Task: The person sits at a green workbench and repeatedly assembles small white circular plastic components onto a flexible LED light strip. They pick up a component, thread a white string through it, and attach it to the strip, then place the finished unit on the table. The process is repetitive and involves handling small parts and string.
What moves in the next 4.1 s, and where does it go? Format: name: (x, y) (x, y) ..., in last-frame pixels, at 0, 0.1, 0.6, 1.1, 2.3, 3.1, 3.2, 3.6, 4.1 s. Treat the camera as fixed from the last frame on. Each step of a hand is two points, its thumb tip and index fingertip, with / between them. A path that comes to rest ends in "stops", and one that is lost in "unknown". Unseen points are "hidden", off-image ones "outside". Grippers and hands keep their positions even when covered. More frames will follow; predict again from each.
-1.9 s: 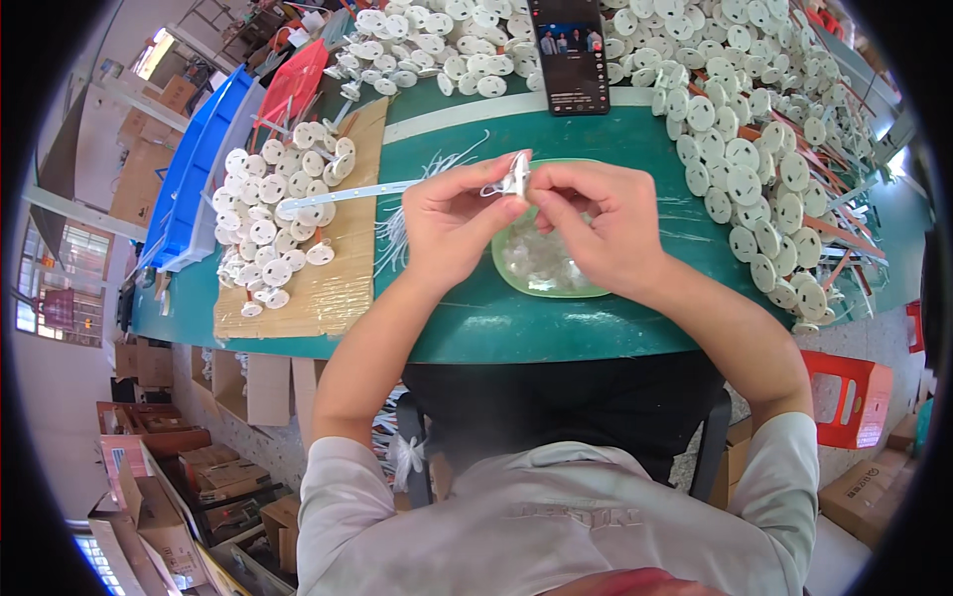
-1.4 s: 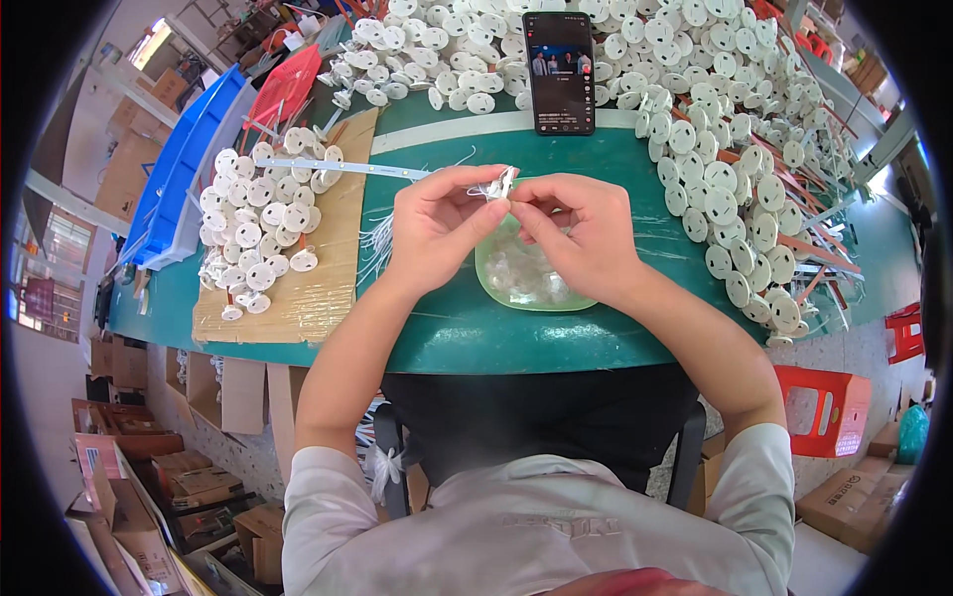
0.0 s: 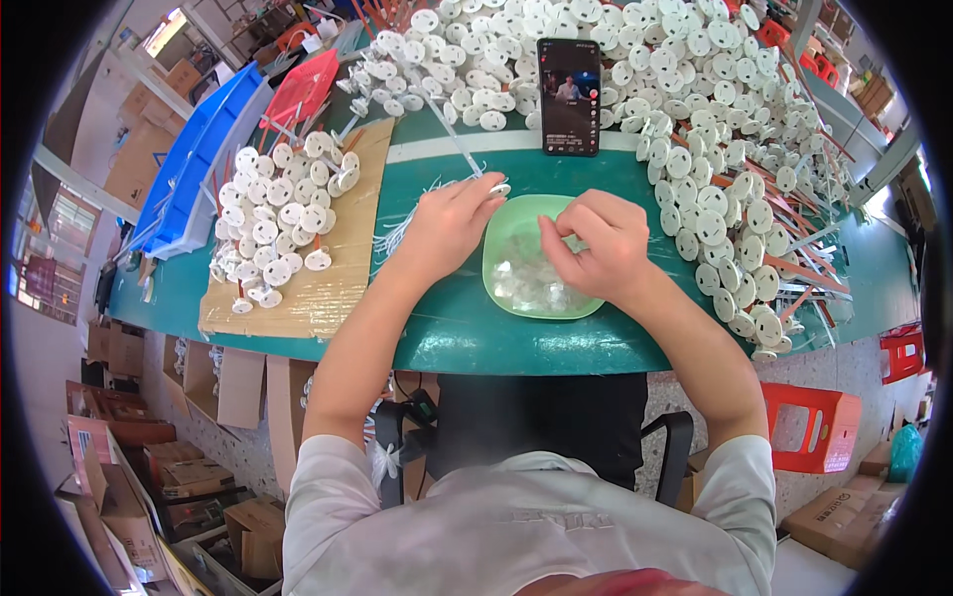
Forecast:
LED strip with round white base: (459, 145) (463, 146) (458, 134) (273, 101) (211, 187) hidden hidden hidden hidden
left hand: (496, 202)/(502, 177) (499, 201)/(504, 177) (501, 206)/(507, 183) (291, 126)/(287, 109) (212, 216)/(215, 202) (511, 189)/(508, 176) (509, 195)/(509, 183) (517, 201)/(518, 195) (529, 209)/(528, 207)
right hand: (548, 221)/(572, 233) (551, 219)/(571, 231) (544, 228)/(563, 237) (546, 219)/(561, 228) (531, 240)/(549, 246) (533, 232)/(538, 210) (536, 229)/(534, 207) (727, 228)/(725, 213) (805, 259)/(808, 242)

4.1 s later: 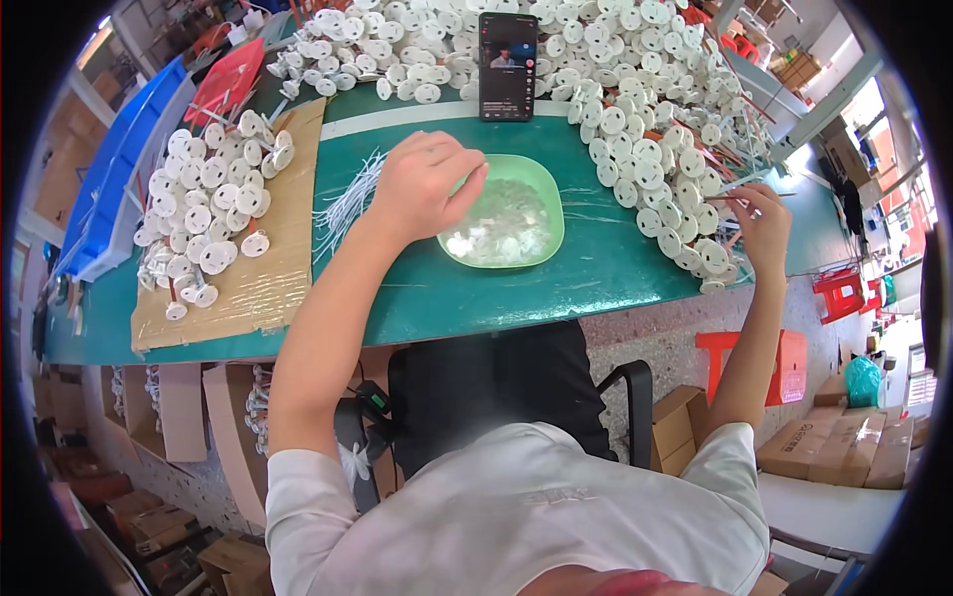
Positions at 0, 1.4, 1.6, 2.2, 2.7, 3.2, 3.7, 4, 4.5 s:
LED strip with round white base: (734, 198) (453, 126) (443, 118) (439, 116) (395, 97) (382, 93) (365, 92) stops
left hand: (476, 169)/(476, 166) (501, 185)/(509, 165) (485, 178)/(498, 158) (486, 180)/(498, 154) (464, 157)/(463, 130) (467, 163)/(462, 134) stops
right hand: (737, 202)/(737, 187) (510, 191)/(517, 175) (503, 181)/(503, 165) (511, 176)/(506, 162) (496, 246)/(483, 213) (498, 248)/(492, 236) (492, 233)/(488, 226) (494, 230)/(489, 225) (500, 210)/(496, 202)

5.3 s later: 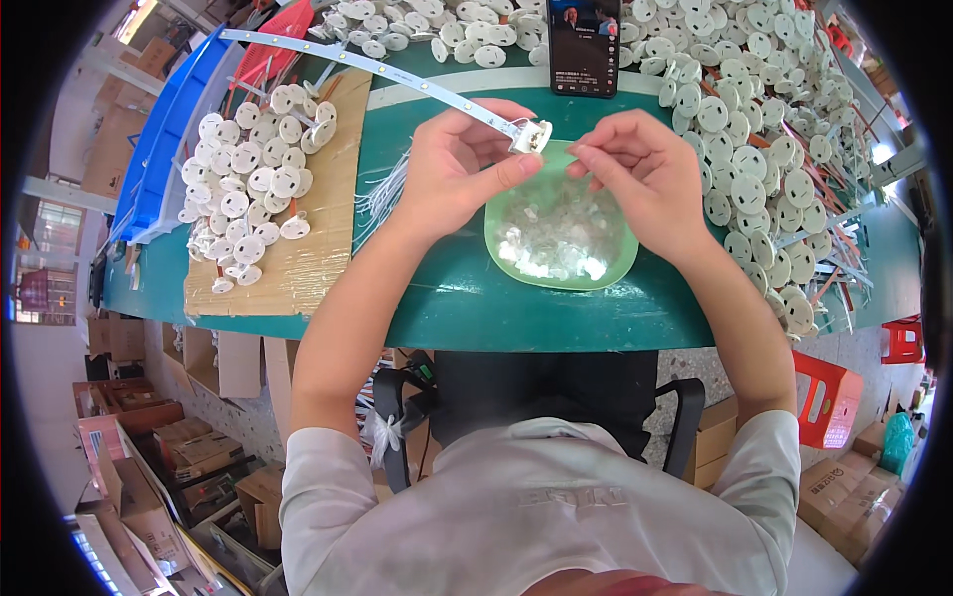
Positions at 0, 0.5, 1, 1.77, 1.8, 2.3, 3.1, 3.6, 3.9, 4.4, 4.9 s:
LED strip with round white base: (412, 82) (392, 110) (391, 114) (421, 166) (421, 161) (423, 173) (375, 154) (112, 171) (181, 169) hidden hidden
left hand: (538, 162)/(529, 115) (537, 174)/(531, 119) (539, 181)/(533, 125) (549, 204)/(543, 129) (550, 202)/(544, 128) (551, 224)/(545, 142) (531, 175)/(517, 112) (154, 180)/(156, 182) (184, 184)/(182, 199) (421, 64)/(432, 79) (497, 129)/(497, 144)
right hand: (586, 150)/(587, 145) (603, 135)/(587, 120) (590, 155)/(587, 139) (573, 196)/(564, 184) (573, 196)/(563, 185) (578, 201)/(583, 190) (573, 178)/(568, 158) (584, 169)/(578, 157) (577, 170)/(572, 163) (573, 188)/(573, 180) (846, 228)/(842, 198)

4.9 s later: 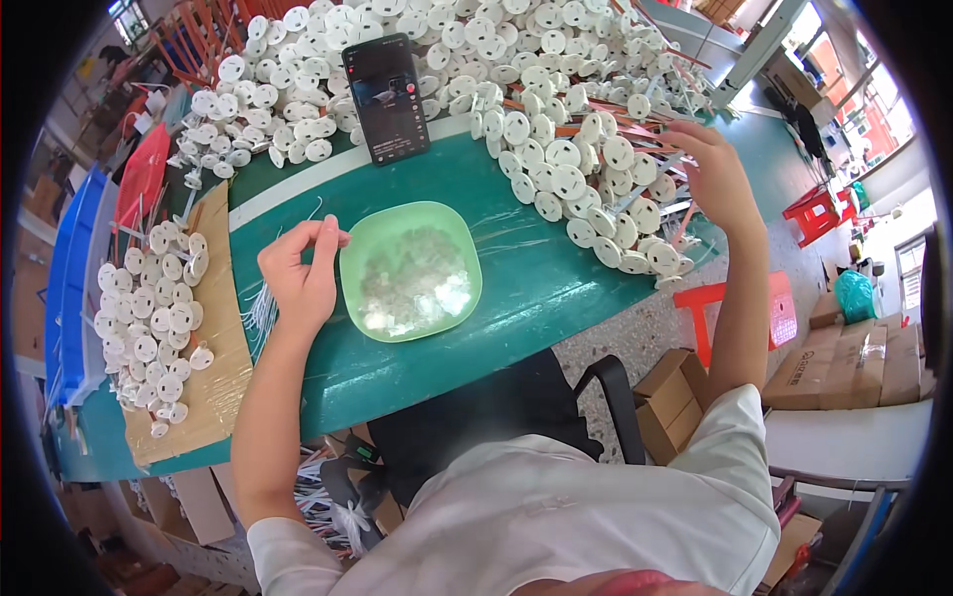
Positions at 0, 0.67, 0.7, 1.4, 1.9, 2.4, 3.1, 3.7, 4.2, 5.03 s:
LED strip with round white base: hidden (557, 230) (544, 215) (316, 160) (314, 193) (289, 198) (251, 199) (243, 253) (242, 252) (259, 276)
left hand: (332, 220)/(337, 232) (355, 250)/(359, 237) (361, 264)/(368, 241) (342, 220)/(368, 210) (379, 262)/(369, 217) (363, 248)/(346, 206) (365, 242)/(341, 211) (368, 251)/(338, 210) (364, 252)/(331, 212) (368, 273)/(325, 216)
right hand: (684, 161)/(669, 138) (621, 146)/(609, 125) (589, 149)/(575, 129) (364, 261)/(358, 247) (393, 240)/(377, 233) (392, 234)/(381, 215) (399, 289)/(391, 281) (391, 212)/(381, 209) (389, 224)/(380, 210) (385, 253)/(379, 245)

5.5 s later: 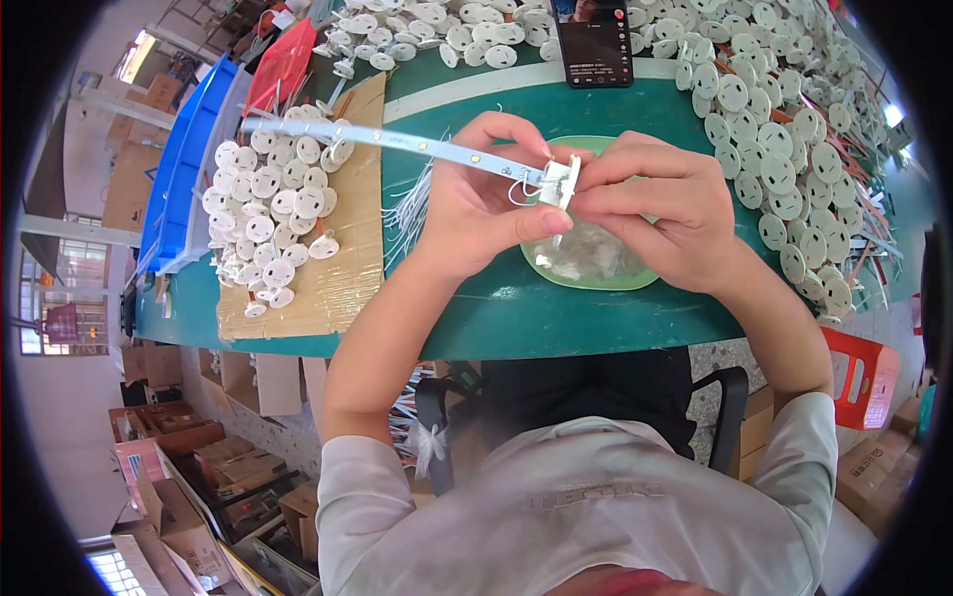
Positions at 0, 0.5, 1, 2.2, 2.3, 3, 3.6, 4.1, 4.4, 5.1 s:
LED strip with round white base: (429, 148) (420, 184) (430, 144) (479, 67) (483, 67) (593, 50) (569, 57) (591, 56) (586, 53) (169, 132)
left hand: (563, 220)/(533, 139) (585, 190)/(532, 100) (570, 179)/(527, 86) (568, 169)/(552, 135) (569, 178)/(552, 149) (565, 196)/(559, 159) (576, 205)/(560, 173) (569, 191)/(554, 155) (562, 186)/(541, 157) (184, 151)/(174, 171)
right hand: (592, 211)/(583, 201) (600, 172)/(596, 161) (589, 180)/(581, 166) (600, 173)/(592, 154) (597, 172)/(588, 152) (578, 183)/(585, 136) (577, 195)/(578, 166) (593, 176)/(601, 151) (607, 136)/(615, 117) (588, 146)/(598, 144)

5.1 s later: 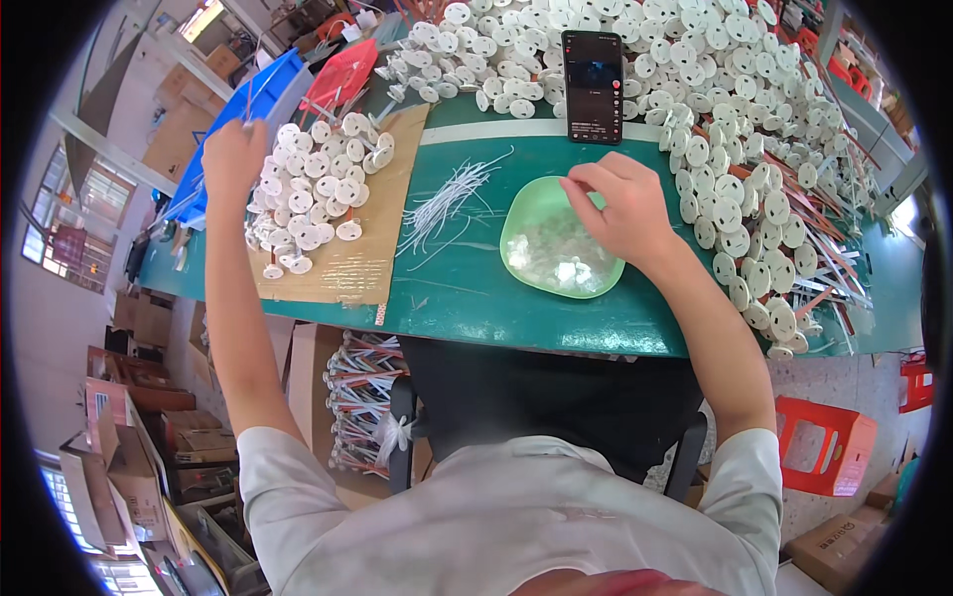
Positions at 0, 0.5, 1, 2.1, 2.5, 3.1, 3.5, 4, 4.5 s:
LED strip with round white base: (250, 98) (284, 106) hidden hidden hidden hidden hidden hidden hidden
LED strip with round white base: hidden hidden hidden (815, 239) (825, 241) (727, 231) (438, 211) (542, 177) (532, 162)
left hand: (259, 118)/(243, 132) (283, 123)/(265, 121) (520, 173)/(509, 178) (539, 196)/(518, 205) (550, 203)/(526, 213) (537, 182)/(516, 197) (532, 182)/(512, 194) (548, 236)/(568, 218) (543, 209)/(569, 203)
right hand: (571, 184)/(578, 183) (563, 201)/(571, 200) (557, 198)/(558, 185) (802, 224)/(813, 223) (828, 226)/(832, 228) (605, 224)/(611, 228) (446, 348)/(442, 330) (574, 196)/(567, 189) (576, 209)/(572, 185)

